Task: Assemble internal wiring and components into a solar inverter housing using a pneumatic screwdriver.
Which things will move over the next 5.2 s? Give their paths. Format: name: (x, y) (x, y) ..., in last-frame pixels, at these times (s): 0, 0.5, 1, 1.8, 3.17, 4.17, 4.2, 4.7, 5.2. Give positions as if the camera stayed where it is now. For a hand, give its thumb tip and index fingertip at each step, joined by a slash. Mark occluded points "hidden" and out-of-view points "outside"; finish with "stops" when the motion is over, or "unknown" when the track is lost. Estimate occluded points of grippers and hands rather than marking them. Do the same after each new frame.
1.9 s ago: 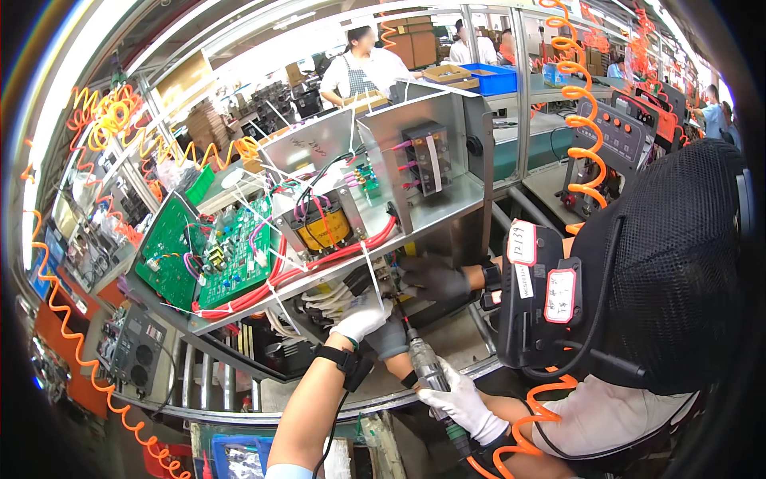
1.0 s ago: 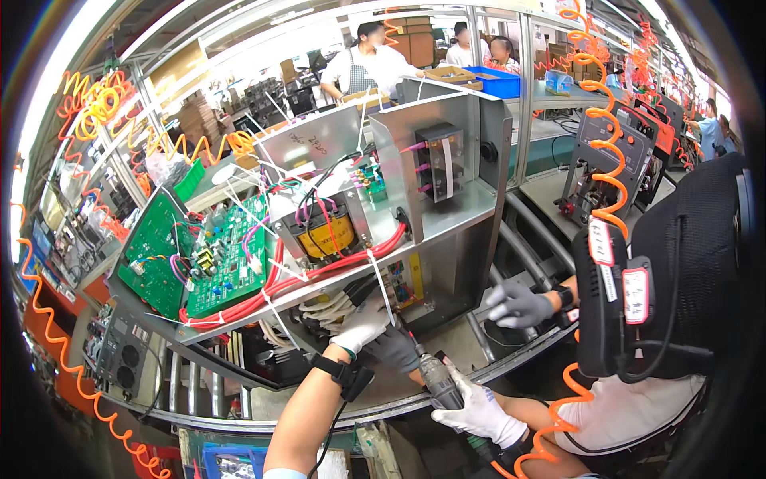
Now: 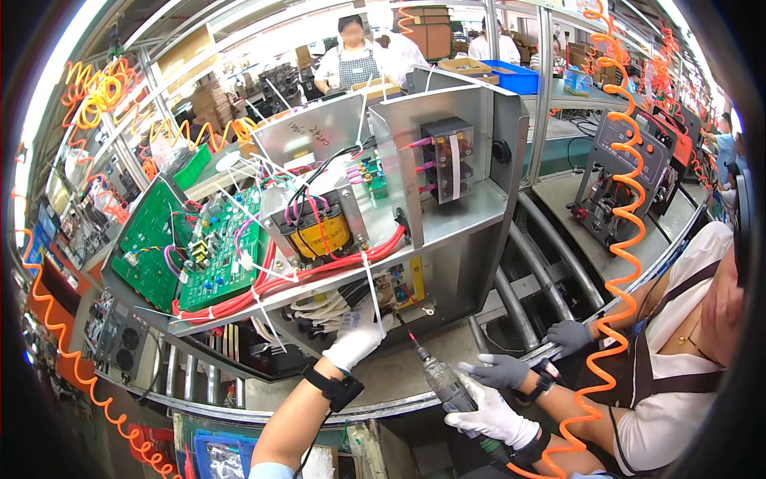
grey pneumatic screwdriver: (450, 390) (448, 387) (443, 388) (442, 382) (429, 383) stops
left hand: (386, 317)/(380, 298) (386, 316)/(382, 307) (385, 317)/(383, 305) (378, 308)/(381, 298) (400, 302)/(380, 298) (376, 318)/(373, 305) stops
right hand: (445, 421)/(453, 377) (446, 415)/(447, 382) (440, 421)/(445, 377) (436, 416)/(449, 366) (417, 411)/(436, 367) (427, 408)/(429, 371) (428, 408)/(430, 371) (433, 406)/(434, 371) (422, 404)/(428, 368)

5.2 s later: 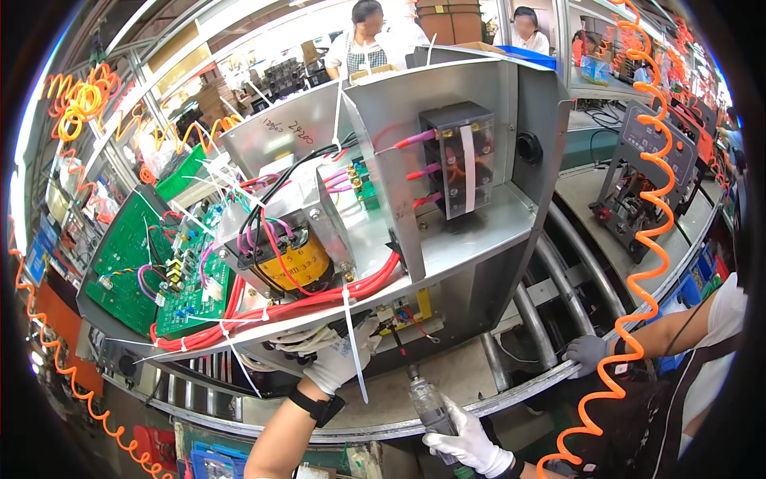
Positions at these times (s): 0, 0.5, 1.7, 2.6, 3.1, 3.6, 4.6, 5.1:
grey pneumatic screwdriver: (431, 410) (426, 409) (429, 410) (430, 409) (430, 409) (429, 411) (431, 409) (480, 454)
left hand: (371, 340)/(372, 323) (400, 323)/(384, 323) (397, 326)/(386, 319) (376, 338)/(374, 327) (372, 338)/(372, 327) (379, 334)/(373, 330) stops
right hand: (423, 439)/(433, 395) (419, 439)/(432, 394) (423, 437)/(431, 394) (424, 436)/(432, 393) (426, 435)/(430, 395) (425, 435)/(427, 397) (420, 432)/(426, 396) (478, 471)/(476, 451)

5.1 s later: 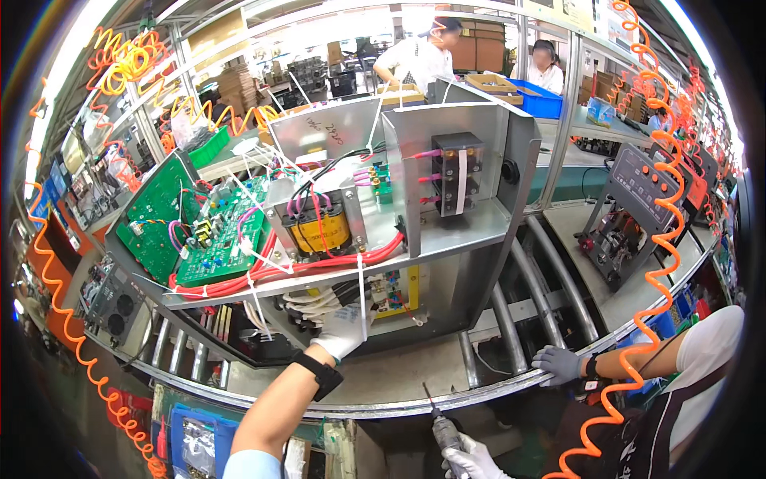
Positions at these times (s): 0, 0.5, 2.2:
grey pneumatic screwdriver: (448, 438) (454, 442) (429, 416)
left hand: (373, 314)/(368, 306) (405, 456)/(402, 440) (362, 387)/(369, 384)
right hand: (445, 453)/(444, 437) (453, 441)/(451, 444) (416, 428)/(432, 408)

